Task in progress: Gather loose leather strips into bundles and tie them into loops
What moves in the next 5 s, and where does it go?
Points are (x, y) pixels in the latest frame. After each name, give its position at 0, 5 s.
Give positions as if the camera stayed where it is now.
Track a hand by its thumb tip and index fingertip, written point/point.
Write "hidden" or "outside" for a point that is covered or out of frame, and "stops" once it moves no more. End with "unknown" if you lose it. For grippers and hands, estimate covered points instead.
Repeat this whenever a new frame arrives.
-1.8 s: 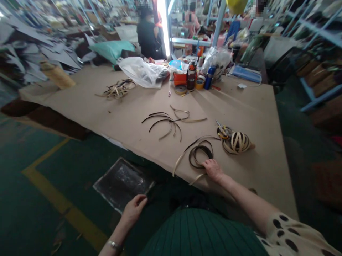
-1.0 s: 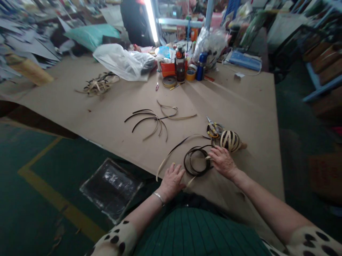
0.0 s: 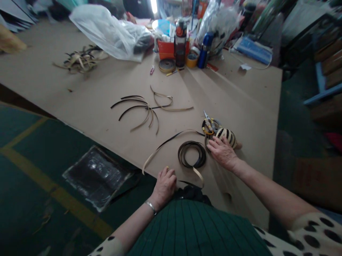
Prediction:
yellow and black scissors: (209, 125) (181, 198)
right hand: (212, 150)/(207, 147) (157, 238)/(139, 229)

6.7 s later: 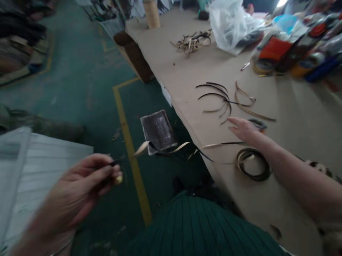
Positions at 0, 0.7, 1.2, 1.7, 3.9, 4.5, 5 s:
long black and tan leather strip: (184, 146) (166, 183) (152, 188) outside outside outside outside
left hand: (125, 170)/(121, 167) (120, 183)/(116, 189) unknown
right hand: (229, 129)/(227, 120) (235, 183)/(232, 178) (341, 251)/(334, 233) outside outside outside outside

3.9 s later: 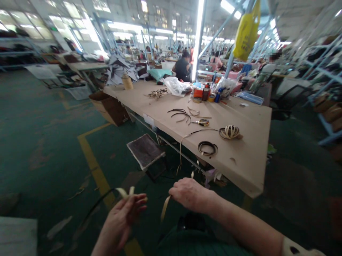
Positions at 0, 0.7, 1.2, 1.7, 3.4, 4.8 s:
long black and tan leather strip: (126, 193) (131, 186) (44, 227) (85, 195) (91, 220) (87, 217)
left hand: (133, 198)/(134, 200) (111, 207)/(109, 219) unknown
right hand: (175, 195)/(177, 195) (193, 172)/(190, 172) (202, 167)/(202, 169) (199, 163)/(198, 165) (193, 199)/(197, 199) (195, 192)/(197, 195)

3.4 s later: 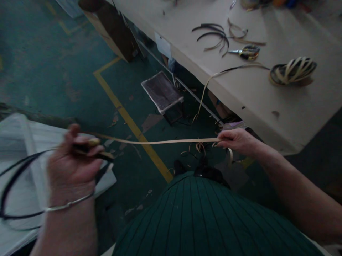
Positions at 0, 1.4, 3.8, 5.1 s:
long black and tan leather strip: (107, 146) (94, 143) hidden (3, 178)
left hand: (97, 135)/(99, 131) (47, 150)/(48, 159) unknown
right hand: (217, 145)/(219, 145) (223, 139)/(223, 142) unknown

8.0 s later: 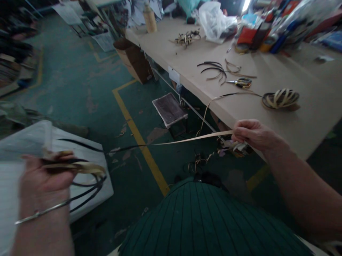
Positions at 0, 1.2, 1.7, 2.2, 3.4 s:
long black and tan leather strip: (83, 169) (171, 162) (88, 155) hidden (54, 174)
left hand: (33, 156)/(50, 151) (165, 154)/(161, 165) unknown
right hand: (232, 130)/(237, 137) (204, 154)/(208, 157) (233, 142)/(236, 149) (176, 144)/(175, 143) (188, 144)/(195, 148)

